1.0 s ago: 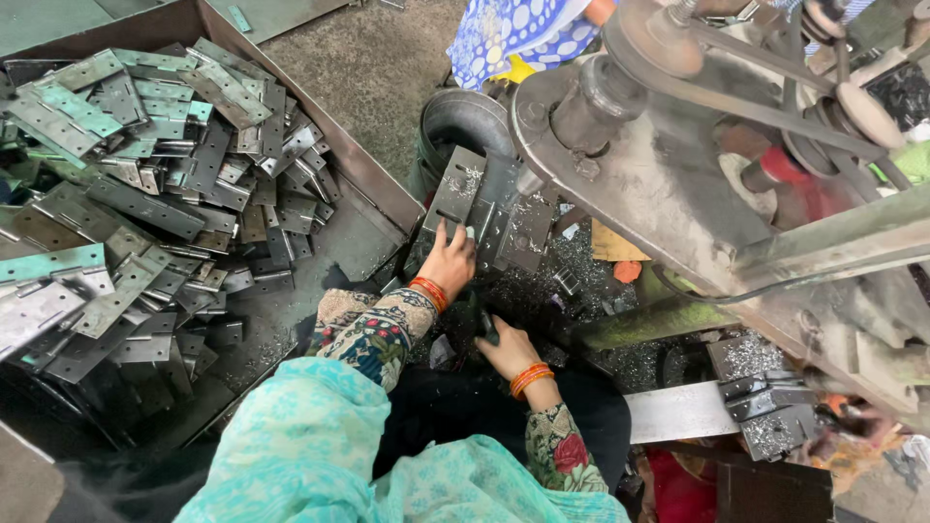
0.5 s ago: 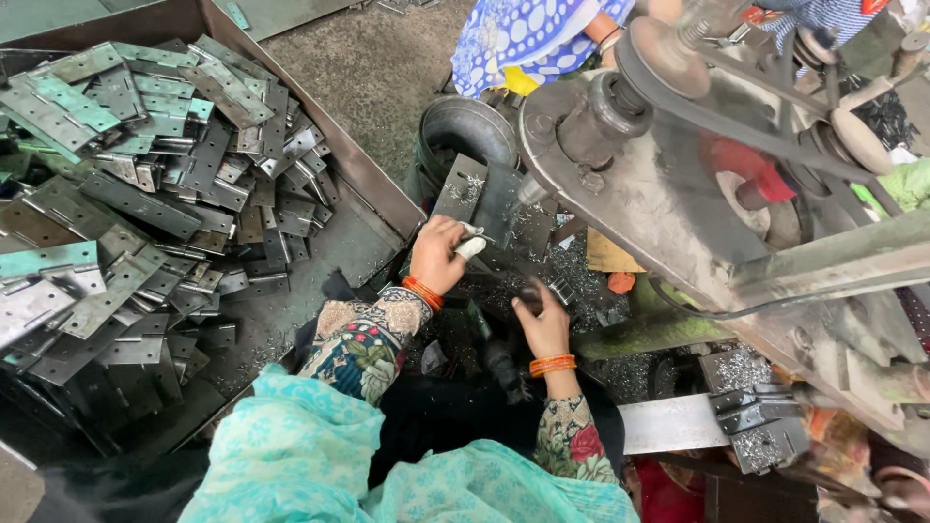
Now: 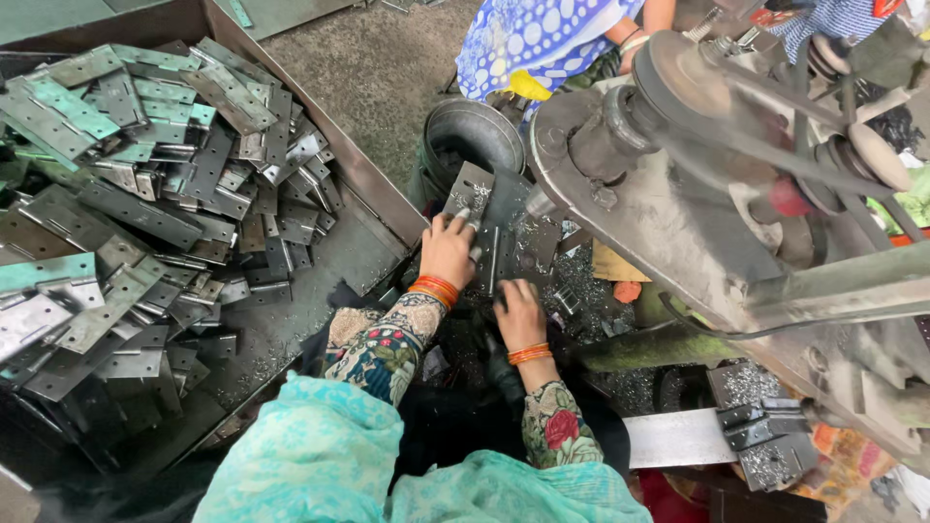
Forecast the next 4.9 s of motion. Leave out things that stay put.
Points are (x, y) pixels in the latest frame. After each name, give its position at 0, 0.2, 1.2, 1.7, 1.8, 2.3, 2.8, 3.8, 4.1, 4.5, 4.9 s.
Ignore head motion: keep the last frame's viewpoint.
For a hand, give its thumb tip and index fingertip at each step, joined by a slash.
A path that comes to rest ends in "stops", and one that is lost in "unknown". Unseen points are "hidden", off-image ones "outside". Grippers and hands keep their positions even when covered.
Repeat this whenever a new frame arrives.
dark steel hinge: (494, 259) (490, 243) (494, 227) (499, 209) (503, 204) (499, 208) (498, 203) (506, 200) stops
black drill press lever: (497, 363) (494, 363) (474, 365) (480, 343) (476, 356) (480, 345) (472, 356) (483, 337) (481, 338) (492, 346) (494, 347)
bunch of steel hinges: (61, 110) (61, 110) (61, 110) (61, 110) (61, 110) (61, 110) (61, 110) (61, 110) (61, 110) (77, 96) (99, 97)
left hand: (475, 252)/(473, 225) (479, 290)/(476, 255) (478, 257)/(477, 246) (485, 243)/(485, 234) (487, 240)/(488, 231) (476, 255)/(477, 247) (485, 254)/(480, 242) (362, 233)/(360, 221) (281, 192)/(275, 175) (183, 113)/(150, 96) (206, 120)/(172, 105)
right hand: (501, 302)/(503, 284) (491, 296)/(493, 271) (464, 384)/(488, 348) (474, 367)/(491, 339) (467, 378)/(486, 342) (473, 371)/(491, 340) (463, 374)/(485, 342) (481, 363)/(494, 341) (479, 365)/(492, 346) (488, 372)/(506, 341) (490, 373)/(508, 340)

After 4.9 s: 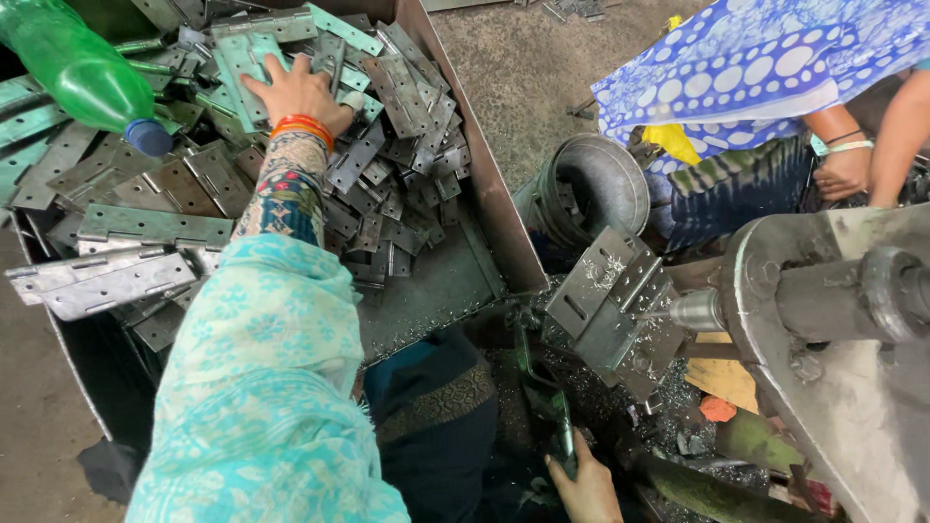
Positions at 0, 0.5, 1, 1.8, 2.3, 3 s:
black drill press lever: (561, 433) (554, 426) (551, 428) (548, 424) (550, 422) (547, 416)
bunch of steel hinges: (269, 76) (334, 132) (379, 215) (387, 283) (391, 284) (391, 296)
left hand: (350, 106)/(323, 82) (382, 185)/(371, 156) (413, 258)/(409, 246) (398, 320)/(403, 301) (386, 336)/(372, 310) (386, 332)/(379, 307)

